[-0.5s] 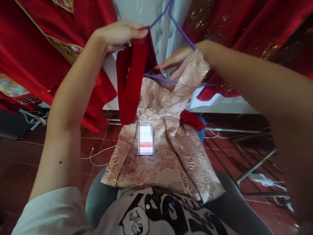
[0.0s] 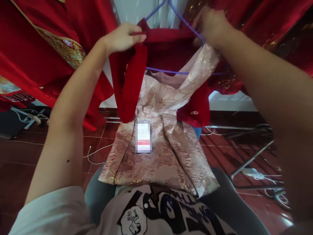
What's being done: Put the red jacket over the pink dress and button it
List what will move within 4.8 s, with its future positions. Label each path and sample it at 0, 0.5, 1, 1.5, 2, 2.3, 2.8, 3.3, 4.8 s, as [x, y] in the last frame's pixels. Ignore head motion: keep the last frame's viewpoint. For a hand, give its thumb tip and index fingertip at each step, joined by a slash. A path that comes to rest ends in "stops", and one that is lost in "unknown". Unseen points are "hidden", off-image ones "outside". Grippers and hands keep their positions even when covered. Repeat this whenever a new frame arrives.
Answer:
red jacket with floral clasps: [161, 57] [171, 59] [166, 70] [162, 69] [162, 76] [162, 73] [163, 73] [163, 74] [163, 70]
left hand: [144, 37]/[134, 44] [143, 49]/[143, 48] [145, 47]/[146, 43] [150, 53]/[150, 60] [152, 64]/[155, 61] [162, 71]/[160, 70] [158, 74]/[157, 74] [162, 74]/[157, 75] [144, 88]/[138, 82]
right hand: [195, 46]/[195, 32] [219, 62]/[228, 46] [156, 63]/[156, 72] [163, 59]/[172, 60] [158, 56]/[161, 61] [149, 71]/[154, 65] [151, 69]/[155, 62] [154, 72]/[158, 66] [187, 89]/[185, 77]

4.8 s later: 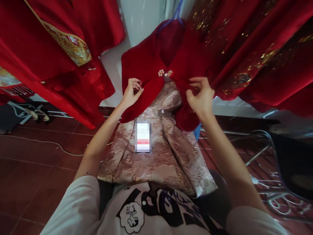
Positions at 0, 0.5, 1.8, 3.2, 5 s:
red jacket with floral clasps: [165, 72] [166, 71] [163, 77] stops
left hand: [146, 89]/[141, 82] [140, 88]/[141, 86] [143, 86]/[143, 83] [139, 90]/[141, 86] [139, 88]/[141, 86]
right hand: [189, 92]/[187, 80] [197, 78]/[191, 73] [136, 83]/[141, 73] [140, 85]/[140, 76] unknown

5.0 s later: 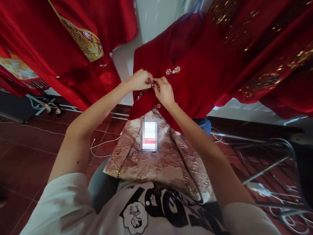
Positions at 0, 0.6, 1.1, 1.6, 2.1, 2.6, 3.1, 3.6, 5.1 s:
left hand: [149, 86]/[151, 84] [144, 104]/[142, 99] [144, 102]/[142, 98] [150, 109]/[150, 102] [149, 109]/[151, 106] [149, 107]/[153, 105] [148, 108]/[152, 108] [149, 110]/[152, 106] [151, 87]/[152, 88]

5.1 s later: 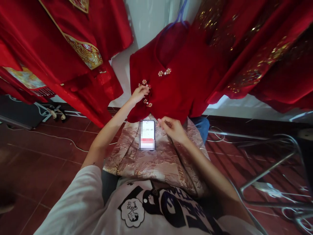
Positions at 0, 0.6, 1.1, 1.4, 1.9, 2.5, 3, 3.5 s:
red jacket with floral clasps: [168, 77] [168, 76] [168, 77] [168, 76] [169, 74] [171, 75] [174, 72] [172, 62]
left hand: [147, 90]/[149, 90] [147, 81]/[148, 86] [154, 86]/[149, 86] [163, 77]/[163, 72] [166, 74]/[168, 72] [168, 67]/[171, 67] [149, 84]/[148, 82] [157, 74]/[140, 80]
right hand: [157, 120]/[158, 128] [159, 119]/[159, 127] [158, 120]/[159, 128] [158, 120]/[159, 128] [166, 114]/[165, 123] [179, 81]/[176, 83] [154, 64]/[172, 58] [183, 71]/[197, 56]

